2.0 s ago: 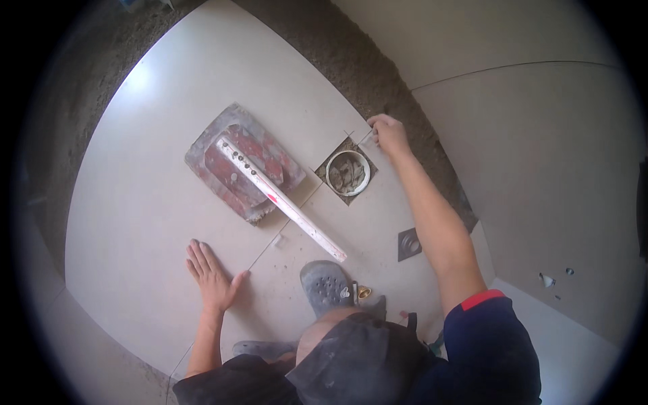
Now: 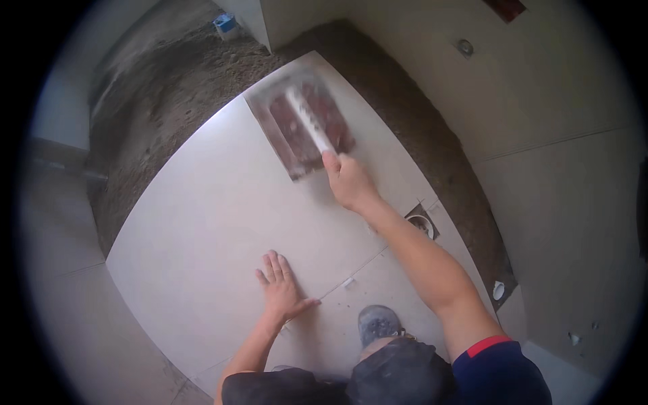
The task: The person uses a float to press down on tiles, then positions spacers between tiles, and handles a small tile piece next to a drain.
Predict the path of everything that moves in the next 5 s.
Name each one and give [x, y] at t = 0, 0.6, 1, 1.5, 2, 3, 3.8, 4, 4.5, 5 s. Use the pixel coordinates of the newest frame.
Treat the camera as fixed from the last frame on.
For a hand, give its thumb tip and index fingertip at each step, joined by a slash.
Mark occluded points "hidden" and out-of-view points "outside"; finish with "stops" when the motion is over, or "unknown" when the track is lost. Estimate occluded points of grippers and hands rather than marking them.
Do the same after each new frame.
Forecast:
tile float with white handle: [302, 119] [289, 161] [293, 188] [227, 192] [222, 209] [274, 191] [286, 173] [296, 214] [293, 199] [326, 176]
left hand: [316, 301]/[277, 258] [315, 297]/[282, 254] [207, 327]/[184, 332] [249, 345]/[216, 355] [249, 344]/[221, 358] [295, 281]/[256, 269] [277, 291]/[249, 280] [282, 300]/[254, 291] [277, 304]/[252, 294] [275, 307]/[251, 296]
right hand: [323, 150]/[337, 170] [305, 176]/[323, 200] [316, 209]/[334, 223] [259, 220]/[283, 231] [235, 224]/[258, 232] [292, 204]/[311, 222] [327, 215]/[335, 231] [316, 234]/[329, 241] [317, 227]/[327, 233] [349, 203]/[353, 213]

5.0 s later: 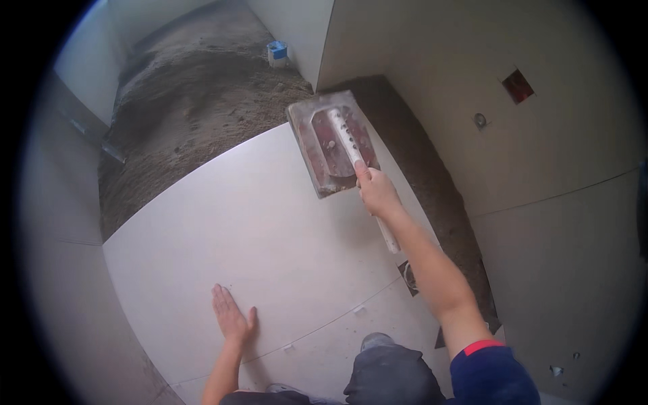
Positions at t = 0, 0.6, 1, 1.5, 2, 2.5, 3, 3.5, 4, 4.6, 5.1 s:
tile float with white handle: [332, 143] [330, 178] [349, 167] [355, 199] [349, 201] [349, 201] [349, 201] [382, 130] [290, 211] [242, 252] [216, 286]
left hand: [252, 309]/[223, 289] [244, 273]/[217, 250] [253, 266]/[231, 245] [254, 267]/[231, 246] unknown
right hand: [358, 163]/[361, 186] [340, 188]/[339, 215] [367, 197]/[367, 217] [367, 213]/[368, 232] [448, 212]/[441, 216] [447, 208]/[440, 214] [386, 227]/[379, 242] [414, 162]/[401, 178] [309, 215]/[321, 233] [257, 250]/[278, 257] [227, 277]/[248, 274]

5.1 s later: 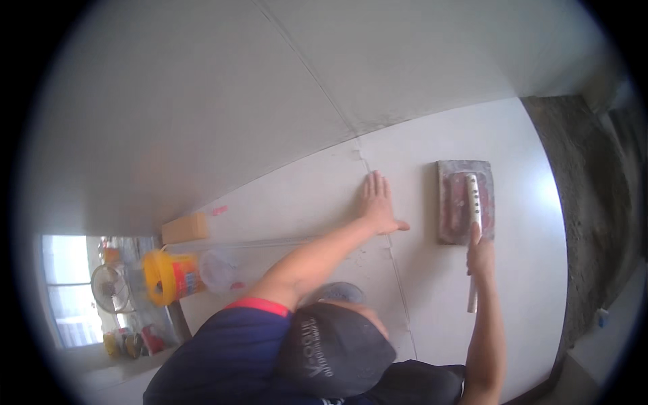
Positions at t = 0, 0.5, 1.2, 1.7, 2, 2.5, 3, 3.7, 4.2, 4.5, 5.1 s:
tile float with white handle: [466, 202] [472, 196] [471, 198] [468, 201] [473, 201] [504, 238] stops
red tile leveling wedge: hidden hidden hidden hidden hidden hidden hidden [387, 149] [370, 146] [360, 146] [360, 150]
red tile leveling wedge: hidden hidden hidden hidden hidden [166, 269] [345, 217] [369, 170] stops
left hand: [406, 226]/[383, 178] [243, 239]/[242, 233] [179, 272]/[179, 272] [181, 262]/[182, 259] [197, 261]/[197, 254] [166, 264]/[163, 260] [353, 212]/[358, 208] [380, 176]/[365, 175] [378, 176]/[364, 177] [380, 177]/[367, 176] [381, 180]/[367, 176]
right hand: [478, 224]/[474, 251] [490, 218]/[490, 243] [496, 221]/[496, 246] [495, 222]/[497, 247] [500, 226]/[503, 251] [521, 265]/[515, 288] [380, 226]/[395, 193] [401, 167]/[395, 150] [388, 151]/[384, 148] [374, 148]/[375, 148] [368, 171]/[371, 160]

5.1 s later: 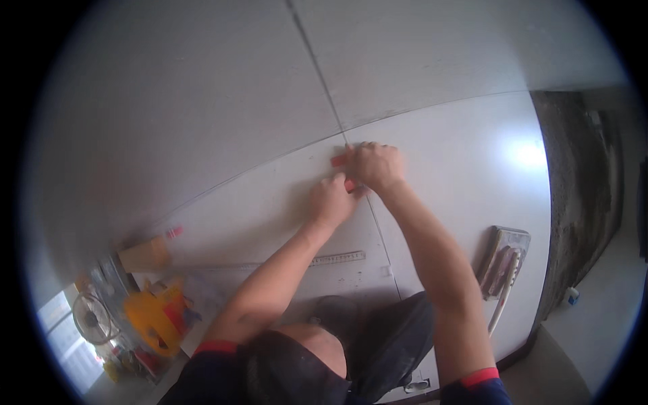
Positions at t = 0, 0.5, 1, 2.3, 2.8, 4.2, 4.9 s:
red tile leveling wedge: hidden [379, 215] [403, 259] [393, 263] [379, 273] [391, 265] [391, 265]
red tile leveling wedge: [349, 185] [351, 255] hidden hidden [377, 261] [415, 320] hidden
left hand: [367, 194]/[348, 187] [388, 225]/[382, 214] [390, 230]/[376, 219] [385, 231]/[370, 223] [418, 226]/[399, 231] [416, 309]/[418, 308] [388, 323]/[401, 297]
right hand: [349, 180]/[351, 164] [392, 212]/[392, 211] [416, 252]/[413, 254] [382, 270]/[394, 270] [391, 273]/[379, 277] [430, 349]/[428, 345] [435, 334]/[456, 335]

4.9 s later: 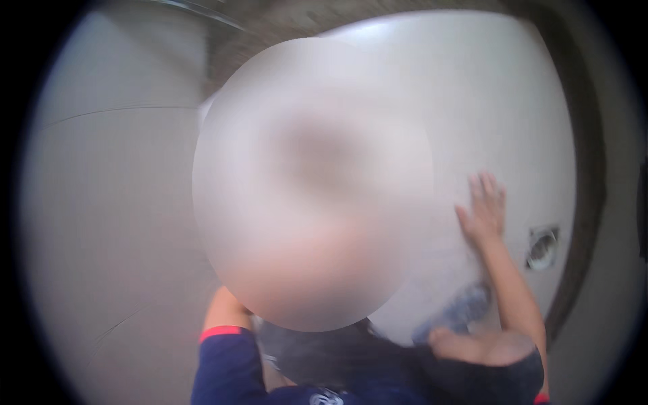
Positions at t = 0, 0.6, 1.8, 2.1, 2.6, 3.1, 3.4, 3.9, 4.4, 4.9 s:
red tile leveling wedge: hidden hidden hidden hidden hidden hidden [407, 291] [479, 245] [480, 254] [479, 259]
red tile leveling wedge: hidden hidden hidden hidden outside [326, 358] [389, 274] [367, 226] [366, 228] [328, 226]
left hand: [384, 269]/[370, 243] [395, 268]/[381, 257] outside [335, 398]/[333, 399] outside/[285, 404] [356, 268]/[358, 260] [397, 277]/[394, 272] [372, 249]/[359, 223] [373, 250]/[359, 226] [354, 230]/[331, 224]
right hand: [460, 208]/[475, 178] [471, 211]/[484, 180] [418, 170]/[421, 151] [419, 163]/[427, 150] [436, 170]/[440, 165] [362, 273]/[362, 259] [411, 287]/[415, 268] [481, 238]/[488, 235] [478, 268]/[490, 248] [482, 257]/[484, 262]

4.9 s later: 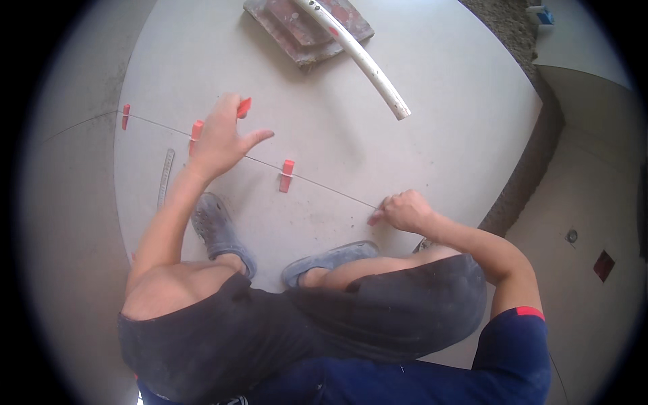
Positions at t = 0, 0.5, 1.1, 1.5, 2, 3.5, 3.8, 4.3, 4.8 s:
tile float with white handle: [308, 25] [308, 25] [308, 25] [308, 25] [308, 25] [308, 25] [308, 25] [308, 25] [272, 0]
red tile leveling wedge: [244, 107] [504, 209] [468, 267] [470, 257] [473, 252] [480, 253] stops
left hand: [266, 128]/[242, 111] [444, 182]/[441, 151] [400, 218]/[426, 179] [399, 215]/[425, 177] [400, 217]/[424, 178] [400, 214]/[424, 181] [398, 214]/[423, 184] [425, 155]/[450, 133] [220, 78]/[224, 68]
right hand: [381, 216]/[379, 221] [389, 193]/[381, 183] [441, 259]/[443, 259] [447, 250]/[450, 250] [450, 250]/[454, 250] [461, 255]/[454, 253] [457, 245]/[454, 242] [459, 237]/[460, 230] [360, 248]/[357, 244]

